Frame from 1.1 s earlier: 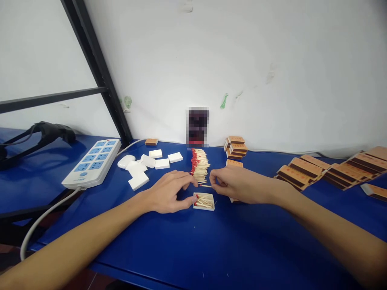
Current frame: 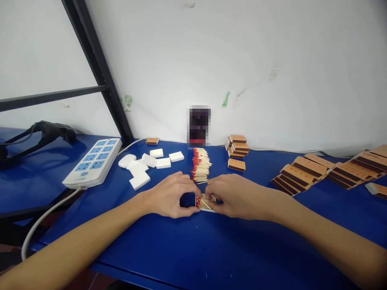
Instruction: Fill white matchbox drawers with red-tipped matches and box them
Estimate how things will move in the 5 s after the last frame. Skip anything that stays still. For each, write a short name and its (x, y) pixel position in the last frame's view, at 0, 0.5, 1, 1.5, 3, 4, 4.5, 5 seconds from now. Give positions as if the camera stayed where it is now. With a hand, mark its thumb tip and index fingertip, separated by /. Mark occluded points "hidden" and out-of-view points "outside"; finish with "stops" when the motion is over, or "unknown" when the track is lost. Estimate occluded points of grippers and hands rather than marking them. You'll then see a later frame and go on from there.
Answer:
left hand: (200, 210)/(200, 200) (200, 214)/(202, 200) (198, 212)/(198, 202) (198, 212)/(199, 200) (194, 188)/(196, 184) (192, 186)/(198, 185) stops
right hand: (214, 201)/(218, 207) (213, 203)/(216, 207) (209, 199)/(213, 206) (207, 201)/(216, 205) (209, 183)/(213, 188) (208, 181)/(211, 185) (210, 181)/(216, 187) (209, 185)/(213, 189)

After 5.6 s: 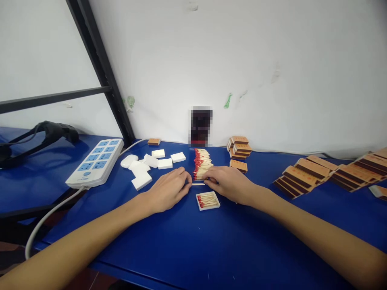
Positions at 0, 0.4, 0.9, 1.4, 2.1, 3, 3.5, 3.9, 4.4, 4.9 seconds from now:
red-tipped match: (198, 184) (208, 198) hidden hidden hidden hidden hidden hidden hidden hidden
red-tipped match: hidden (203, 182) (208, 195) hidden hidden hidden hidden hidden hidden hidden
red-tipped match: hidden hidden hidden hidden (201, 185) (210, 197) hidden hidden hidden hidden
left hand: (190, 184)/(190, 186) (204, 201)/(202, 201) (199, 184)/(199, 185) (200, 184)/(198, 185) (195, 184)/(192, 186) (205, 194)/(201, 200) (201, 190)/(194, 195) (201, 191)/(195, 196) (205, 209)/(201, 196) (204, 206)/(209, 197)
right hand: (206, 180)/(203, 183) (209, 182)/(212, 186) (216, 192)/(221, 197) (215, 204)/(209, 195) (222, 205)/(222, 190) (219, 188)/(218, 187) (211, 198)/(215, 197) (210, 196)/(215, 200) (210, 194)/(214, 199) (215, 186)/(216, 190)

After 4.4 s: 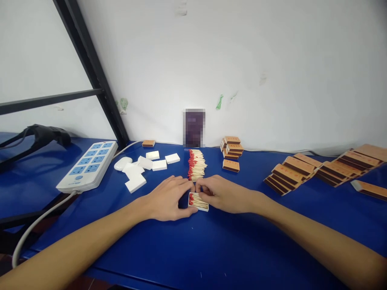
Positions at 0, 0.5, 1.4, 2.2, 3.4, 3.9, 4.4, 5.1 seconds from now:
red-tipped match: hidden hidden hidden (196, 185) (197, 187) (187, 187) (200, 196) hidden
left hand: (197, 209)/(194, 197) (196, 206)/(201, 197) (190, 186)/(192, 183) (187, 182)/(192, 182) (194, 186)/(195, 188) (181, 185)/(181, 191) (194, 195)/(193, 201) (188, 181)/(193, 180)
right hand: (202, 194)/(205, 199) (207, 186)/(209, 190) (208, 185)/(202, 186) (211, 186)/(203, 184) (207, 186)/(201, 190) (208, 186)/(200, 186) (210, 185)/(200, 181) (205, 196)/(195, 193)

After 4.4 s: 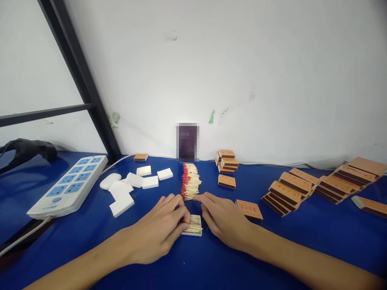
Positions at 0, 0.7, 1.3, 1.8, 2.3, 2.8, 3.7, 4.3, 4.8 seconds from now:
white matchbox drawer with matches: (192, 225) (188, 223) (186, 229) (185, 233) stops
orange matchbox sleeve: (249, 210) (249, 210) (249, 210) (249, 210) (249, 210) (249, 210) (249, 210) (246, 214) (242, 216)
left hand: (185, 222)/(184, 230) (180, 203)/(186, 202) (181, 206)/(184, 204) (183, 209)/(185, 210) (177, 211)/(178, 213) (178, 209)/(175, 214) (173, 209)/(176, 215) (181, 215)/(182, 218) (176, 221)/(174, 220)
right hand: (205, 208)/(193, 202) (198, 224)/(186, 219) (194, 223)/(190, 223) (196, 210)/(189, 211) (198, 208)/(185, 208) (200, 209)/(188, 207) (208, 217)/(195, 214) (238, 211)/(229, 199) (240, 233)/(223, 227)

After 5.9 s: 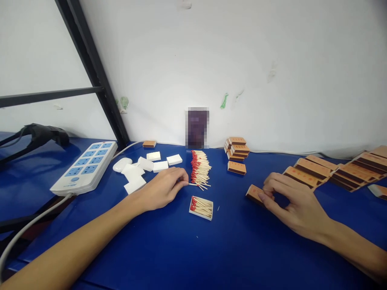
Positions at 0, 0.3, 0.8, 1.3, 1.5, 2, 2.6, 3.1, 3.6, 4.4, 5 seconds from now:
white matchbox drawer with matches: (201, 208) (201, 208) (205, 207) (204, 205) (202, 206) (212, 210) (214, 209) (216, 210) (218, 214) stops
orange matchbox sleeve: (258, 197) (258, 197) (261, 193) (262, 193) (261, 196) (248, 224) (247, 222) (249, 229) (248, 233) (243, 216) (243, 221)
left hand: (186, 181)/(186, 186) (186, 184)/(198, 191) (202, 202)/(210, 202) (199, 204)/(202, 189) (193, 214)/(204, 194) (206, 220)/(211, 210) (207, 217)/(212, 210) (208, 219)/(213, 208) (213, 229)/(217, 208) (209, 220)/(216, 212) (211, 225)/(215, 208)
right hand: (262, 191)/(273, 201) (260, 191)/(270, 201) (258, 192)/(264, 201) (255, 192)/(254, 188) (255, 199)/(253, 189) (248, 232)/(217, 212) (246, 229)/(217, 204) (248, 238)/(219, 206) (247, 241)/(214, 213) (240, 226)/(220, 203) (240, 229)/(219, 210)

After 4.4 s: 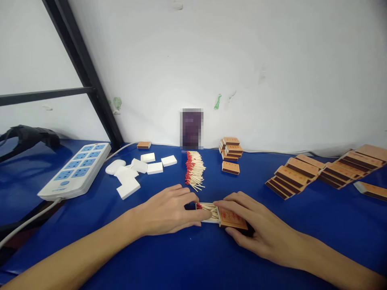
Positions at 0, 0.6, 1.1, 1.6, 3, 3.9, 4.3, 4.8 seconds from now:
orange matchbox sleeve: (233, 217) (233, 222) (231, 217) (220, 231) (308, 168) (294, 168) stops
empty white matchbox drawer: (169, 160) (169, 160) (169, 160) (169, 160) (169, 160) (173, 153) (207, 235) (207, 238)
left hand: (201, 222)/(208, 214) (203, 227)/(207, 210) (203, 227)/(209, 214) (217, 252)/(220, 210) (228, 274)/(233, 275) (173, 158)/(181, 145) (203, 248)/(221, 222) (185, 188)/(190, 185)
right hand: (232, 227)/(212, 205) (231, 230)/(211, 212) (229, 229)/(216, 211) (222, 246)/(212, 233) (297, 175)/(294, 167) (215, 186)/(209, 183) (200, 190)/(203, 191) (203, 190)/(204, 195)

